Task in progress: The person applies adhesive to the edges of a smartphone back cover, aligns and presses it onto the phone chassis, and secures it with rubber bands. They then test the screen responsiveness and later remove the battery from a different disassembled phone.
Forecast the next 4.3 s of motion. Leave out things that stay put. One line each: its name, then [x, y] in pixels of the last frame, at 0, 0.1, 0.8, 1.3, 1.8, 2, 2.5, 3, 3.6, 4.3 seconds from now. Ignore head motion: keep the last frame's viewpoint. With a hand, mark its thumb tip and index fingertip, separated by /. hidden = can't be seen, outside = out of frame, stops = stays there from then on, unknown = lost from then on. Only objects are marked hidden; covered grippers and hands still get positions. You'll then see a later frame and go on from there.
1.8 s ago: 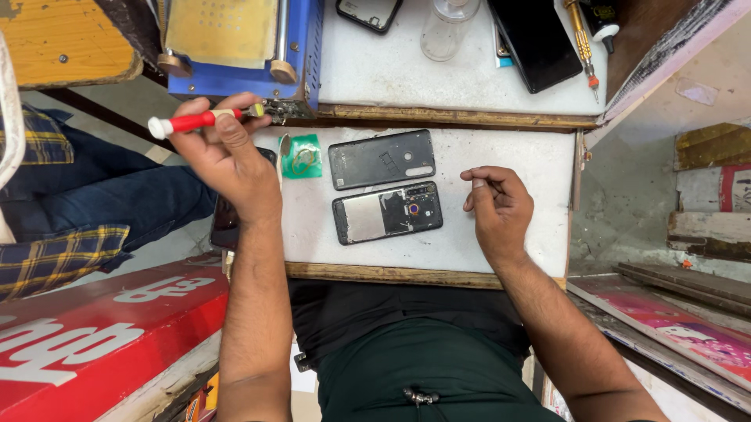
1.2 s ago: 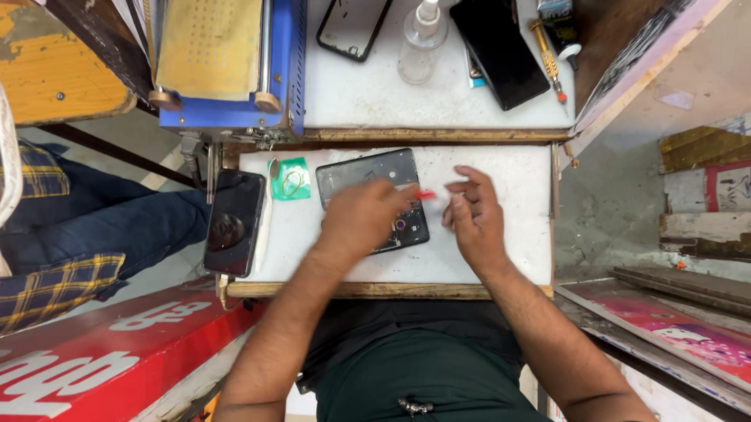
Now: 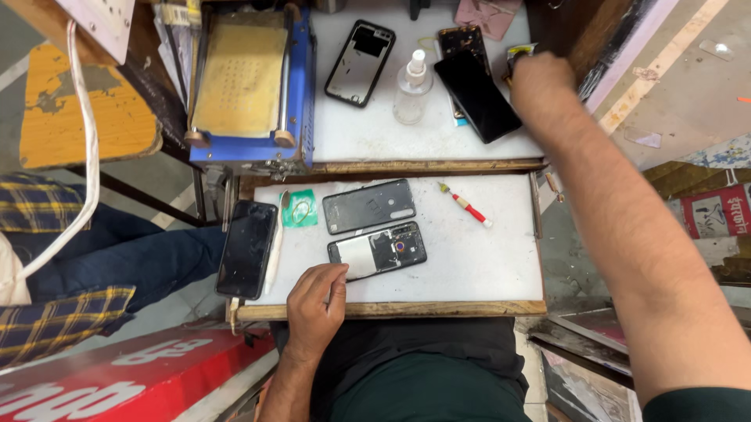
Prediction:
black and yellow glue tube: [520, 56] [518, 52] [397, 273] [379, 279] [268, 286] [286, 288] [305, 280] [324, 290] [322, 274] [318, 251]
small black glue cap: hidden hidden [444, 279] [426, 275] [450, 229] [439, 236] stops
left hand: [340, 273]/[343, 265] [339, 275]/[340, 267] [355, 270]/[389, 253] [357, 283]/[364, 273] [247, 272]/[259, 272] [264, 266]/[283, 268] [301, 288]/[304, 272] [310, 302]/[317, 282] [304, 287]/[315, 265] [300, 262]/[310, 240]
right hand: [521, 84]/[523, 80] [519, 77]/[528, 72] [451, 295]/[437, 290] [415, 284]/[413, 269] [449, 235]/[454, 225] [439, 243]/[443, 234] stops

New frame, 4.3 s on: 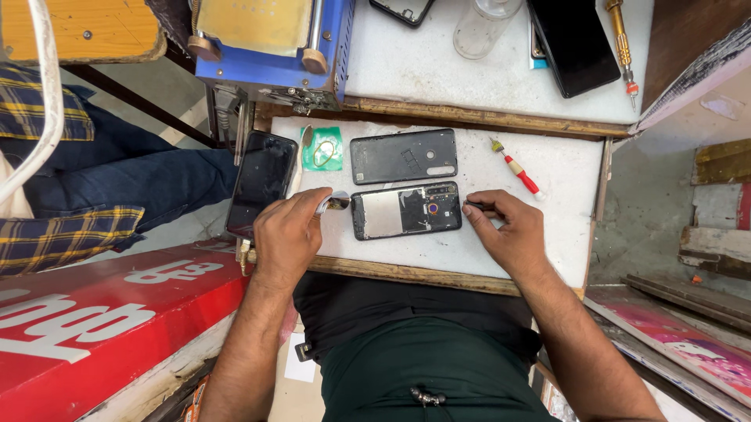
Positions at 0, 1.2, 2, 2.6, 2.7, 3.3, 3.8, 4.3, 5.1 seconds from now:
black and yellow glue tube: [333, 202] [366, 188] [402, 183] [428, 182] [428, 187] [431, 208] [434, 223] [415, 228] [385, 234]
small black glue cap: [468, 204] [474, 199] [474, 196] [489, 191] stops
left hand: [311, 209]/[325, 188] [345, 189]/[359, 170] [379, 185]/[399, 167] [404, 182]/[423, 167] [406, 185]/[423, 171] [410, 206]/[427, 191] [415, 222]/[430, 210] [396, 227]/[410, 216] [358, 236]/[375, 222]
right hand: [466, 210]/[472, 200] [470, 204]/[472, 194] [470, 202]/[468, 190] [483, 195]/[481, 181] [487, 193]/[494, 180] [487, 192]/[494, 185] stops

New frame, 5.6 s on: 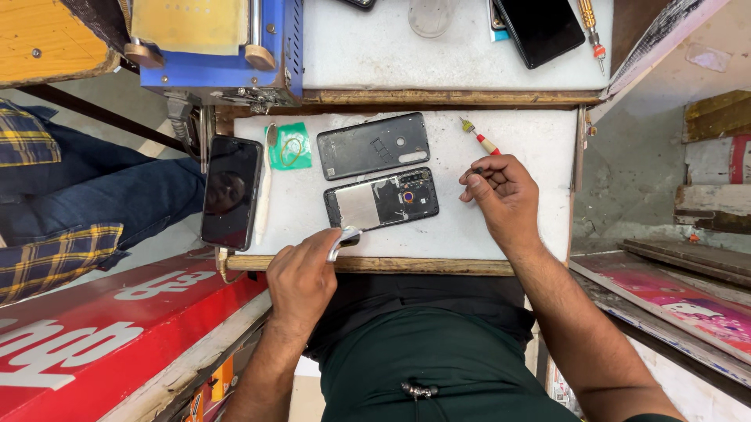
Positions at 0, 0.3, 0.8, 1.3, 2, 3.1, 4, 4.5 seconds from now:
black and yellow glue tube: [345, 239] [329, 241] [308, 232] [371, 224] [371, 224] [372, 224] [509, 133] [505, 137]
small black glue cap: [478, 172] [479, 172] [477, 170] [431, 214] [430, 215] [431, 220] [499, 181] [536, 160]
purple phone back cover with dark inside: [373, 145] [373, 145] [373, 145] [373, 145] [373, 145] [373, 145] [375, 145] [316, 141]
left hand: [320, 246]/[332, 226] [303, 255]/[315, 232] [299, 240]/[295, 223] [360, 218]/[371, 210] [359, 217]/[370, 209] [361, 221]/[370, 212] [367, 155]/[368, 120] [301, 160]/[309, 136]
right hand: [473, 178]/[477, 170] [476, 177]/[478, 167] [479, 173]/[479, 162] [441, 215]/[426, 210] [439, 216]/[425, 209] [435, 221]/[431, 210] [542, 146]/[537, 161] [551, 153]/[555, 147]

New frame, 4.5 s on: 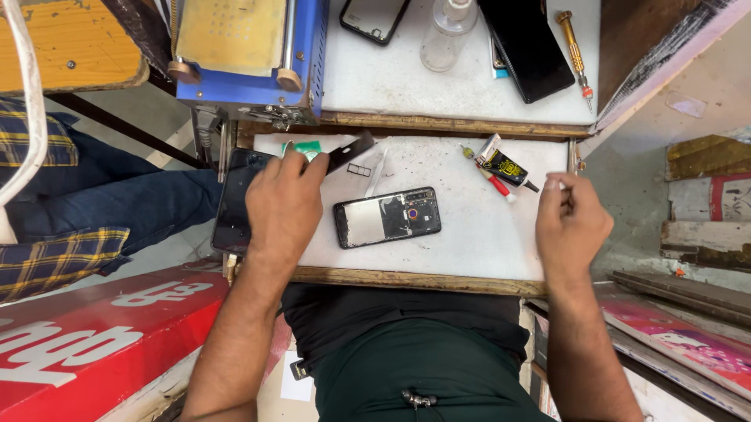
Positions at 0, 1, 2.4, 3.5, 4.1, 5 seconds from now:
purple phone back cover with dark inside: [330, 159] [368, 257] [426, 250] [460, 227] [476, 235] [493, 228]
left hand: [313, 176]/[322, 155] [346, 255]/[380, 224] [364, 241]/[381, 237] [417, 233]/[407, 241] [431, 238]/[420, 243] [442, 238]/[441, 235]
right hand: [545, 181]/[548, 176] [399, 215]/[392, 211] [451, 219]/[444, 229] [453, 220]/[447, 218] [466, 226]/[463, 226] [483, 220]/[477, 220]

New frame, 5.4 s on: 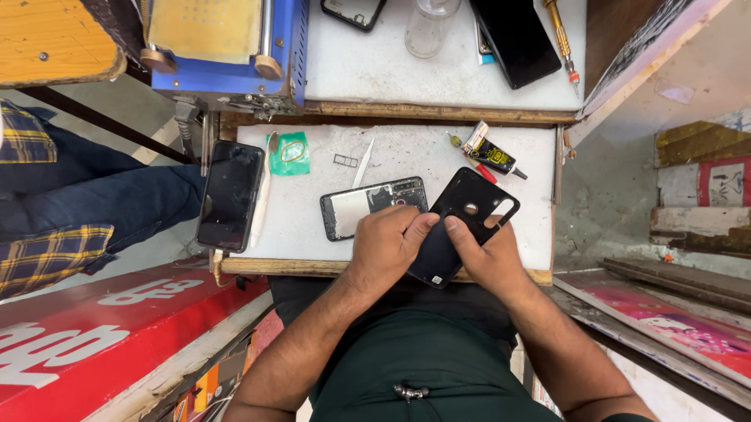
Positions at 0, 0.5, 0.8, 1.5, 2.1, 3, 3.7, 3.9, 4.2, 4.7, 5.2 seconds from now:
purple phone back cover with dark inside: [460, 227] [448, 228] [437, 231] [441, 239] [448, 248] [437, 273] [434, 279] [426, 289] [437, 282] [438, 264] [348, 183]
left hand: [433, 218]/[418, 225] [409, 224]/[409, 218] [412, 209]/[408, 210] [404, 232]/[409, 216] [392, 255]/[394, 219] [393, 245]/[384, 242] [377, 254]/[377, 249] [398, 247]/[380, 250] [391, 246]/[393, 236] [386, 238]/[387, 219] [360, 233]/[360, 216]
right hand: [454, 220]/[451, 217] [437, 222]/[432, 219] [428, 227]/[424, 217] [431, 233]/[425, 226] [443, 246]/[443, 244] [412, 250]/[414, 245] [408, 252]/[416, 253] [397, 263]/[404, 260] [409, 253]/[409, 250] [422, 226]/[433, 238] [394, 225]/[389, 232]

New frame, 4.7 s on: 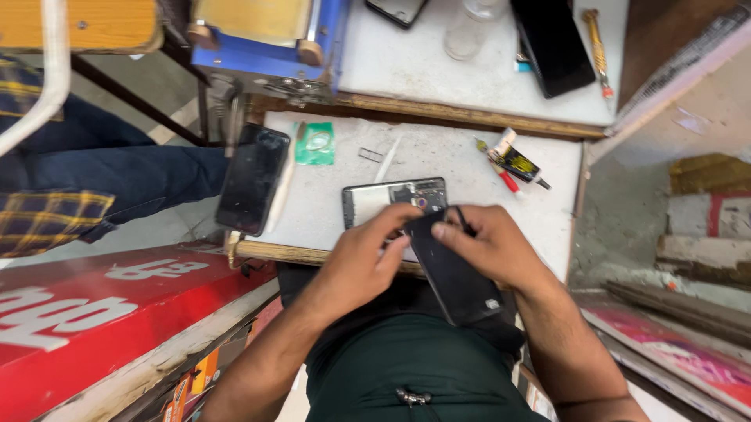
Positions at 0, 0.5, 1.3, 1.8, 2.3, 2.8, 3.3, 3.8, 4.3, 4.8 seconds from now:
purple phone back cover with dark inside: [454, 267] [371, 178] [331, 265] [333, 275] [251, 266] [401, 210] [399, 210] [399, 210] [402, 207] [408, 225]
phone chassis with exposed internals: [394, 200] [394, 200] [394, 200] [394, 200] [394, 200] [394, 200] [394, 200] [394, 200] [402, 205] [411, 217]
left hand: [406, 235]/[409, 217] [380, 229]/[380, 212] [370, 273]/[378, 257] [374, 311]/[351, 231] [301, 309]/[296, 225] [401, 247]/[400, 208] [403, 248]/[402, 206] [406, 243]/[405, 208] [399, 223]/[396, 181] [410, 230]/[405, 220]
right hand: [440, 228]/[449, 241] [412, 224]/[406, 231] [395, 264]/[390, 274] [398, 259]/[391, 266] [448, 229]/[424, 240] [456, 206]/[452, 197] [442, 215]/[441, 206] [434, 225]/[434, 211] [431, 228]/[434, 204] [434, 226]/[435, 217]

